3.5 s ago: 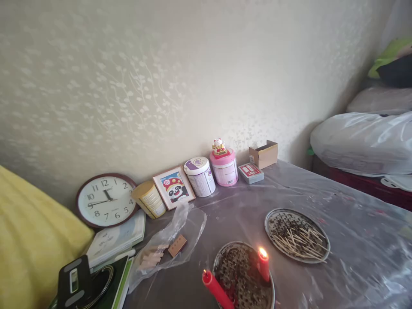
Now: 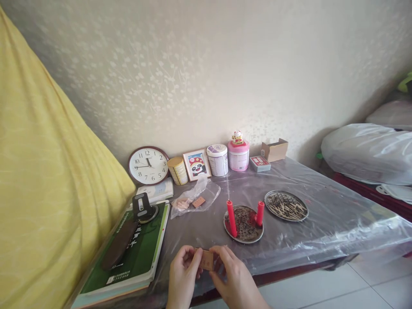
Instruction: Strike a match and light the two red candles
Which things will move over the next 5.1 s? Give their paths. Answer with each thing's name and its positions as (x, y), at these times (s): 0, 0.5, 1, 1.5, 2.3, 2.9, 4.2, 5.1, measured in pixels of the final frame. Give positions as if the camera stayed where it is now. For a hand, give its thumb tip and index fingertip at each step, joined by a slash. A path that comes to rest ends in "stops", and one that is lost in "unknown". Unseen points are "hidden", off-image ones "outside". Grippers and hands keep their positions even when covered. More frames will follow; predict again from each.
small brown matchbox: (206, 259) (204, 257) (204, 250) (206, 251) (198, 254) (199, 257) (201, 255) (213, 257)
left hand: (203, 249)/(199, 257) (199, 247)/(197, 253) (204, 255)/(200, 240) (206, 256)/(201, 240) (198, 249)/(198, 239) (205, 250)/(203, 245) (197, 245)/(205, 252) (206, 257)/(213, 247)
right hand: (218, 274)/(208, 255) (216, 272)/(208, 252) (213, 250)/(211, 245) (214, 250)/(212, 250) (218, 251)/(217, 244) (221, 257)/(215, 262) (219, 248)/(216, 259) (221, 240)/(220, 252)

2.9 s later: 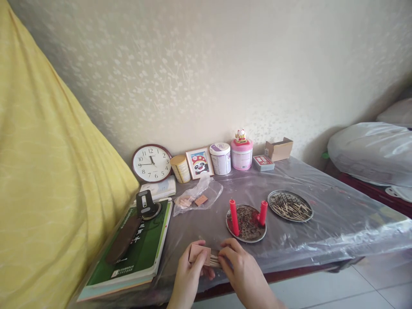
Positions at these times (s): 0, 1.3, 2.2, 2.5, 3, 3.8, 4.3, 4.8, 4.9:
small brown matchbox: (202, 255) (203, 253) (216, 255) (215, 254) (207, 250) (205, 246) (206, 247) (209, 249) (209, 249)
wooden matchstick: hidden (217, 245) (221, 239) (222, 238) (225, 234) (222, 237) (224, 241) (221, 245) (221, 245)
left hand: (207, 248)/(205, 243) (199, 243)/(207, 250) (209, 255)/(216, 246) (208, 260)/(219, 248) (200, 255)/(211, 243) (194, 251)/(205, 241) (200, 252)/(209, 241) (205, 255)/(214, 244) (205, 254)/(214, 244)
right hand: (224, 255)/(217, 260) (221, 246)/(219, 257) (224, 239)/(222, 250) (225, 238)/(222, 249) (228, 235)/(228, 245) (226, 238)/(223, 237) (230, 235)/(226, 239) (226, 240)/(223, 243) (226, 241)/(224, 242)

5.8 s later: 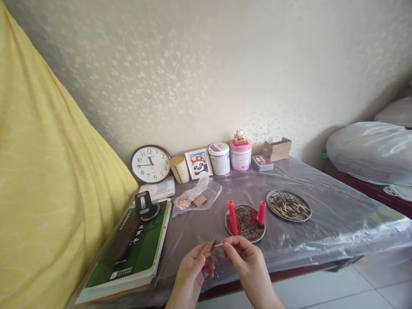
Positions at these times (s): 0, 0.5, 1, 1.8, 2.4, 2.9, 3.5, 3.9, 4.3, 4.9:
small brown matchbox: (208, 249) (209, 250) (208, 250) (207, 254) (180, 239) (178, 239) (178, 240) (178, 239) (177, 239) (181, 239)
wooden matchstick: (219, 245) (220, 245) (219, 248) (219, 248) (225, 235) (227, 236) (227, 240) stops
left hand: (204, 254)/(213, 244) (205, 256)/(214, 247) (205, 256)/(213, 247) (207, 267)/(213, 253) (176, 241)/(182, 234) (173, 241)/(179, 234) (174, 242)/(180, 235) (174, 243)/(179, 237) (174, 242)/(179, 236) (178, 241)/(183, 236)
right hand: (223, 242)/(223, 247) (224, 242)/(223, 246) (223, 246)/(221, 251) (224, 255)/(219, 257) (233, 232)/(231, 238) (234, 233)/(230, 242) (234, 234)/(233, 244) (235, 234)/(232, 244) (234, 234)/(231, 243) (234, 235)/(230, 241)

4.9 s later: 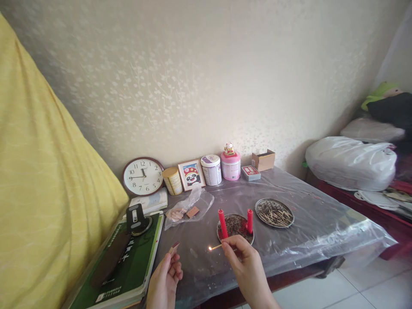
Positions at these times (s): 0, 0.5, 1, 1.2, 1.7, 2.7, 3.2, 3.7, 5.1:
wooden matchstick: (216, 247) (216, 245) (216, 243) (217, 241) (219, 222) (228, 208) (226, 208) (226, 208) (256, 210)
right hand: (223, 242)/(220, 248) (223, 242)/(218, 245) (223, 244)/(216, 242) (224, 242)/(217, 241) (227, 219)/(224, 222) (235, 210)/(234, 211) (232, 209)/(231, 212) (232, 209)/(231, 212) (264, 213)/(263, 214)

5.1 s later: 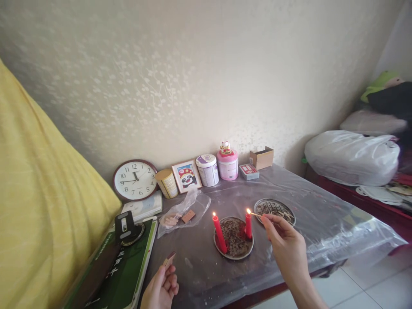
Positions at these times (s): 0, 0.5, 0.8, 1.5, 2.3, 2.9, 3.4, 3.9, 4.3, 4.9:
wooden matchstick: (255, 215) (255, 214) (255, 215) (256, 215) (256, 215) (260, 212) (276, 214) (290, 215) (288, 218) (288, 218)
right hand: (263, 218)/(263, 219) (262, 217)/(261, 218) (262, 216)/(261, 218) (263, 216)/(262, 217) (261, 216)/(261, 218) (266, 213)/(266, 215) (292, 210)/(288, 216) (296, 215)/(296, 218) (294, 218)/(293, 220) (292, 220)/(293, 222)

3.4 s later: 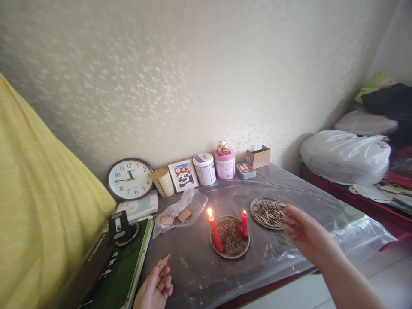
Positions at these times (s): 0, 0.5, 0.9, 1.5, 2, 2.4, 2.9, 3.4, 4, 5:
small brown matchbox: (163, 263) (163, 261) (163, 261) (162, 264) (172, 268) (180, 272) (190, 273) (186, 275) (188, 279) (195, 276)
wooden matchstick: (272, 212) (286, 213) (284, 216) (283, 217) hidden hidden hidden hidden hidden hidden
right hand: (287, 209)/(283, 214) (291, 213)/(291, 216) (289, 216)/(288, 218) (288, 218)/(288, 220) (227, 257)/(228, 255) (193, 268)/(186, 283) (196, 267)/(187, 269) (189, 284)/(192, 266) (197, 270)/(197, 263) (202, 285)/(193, 268)

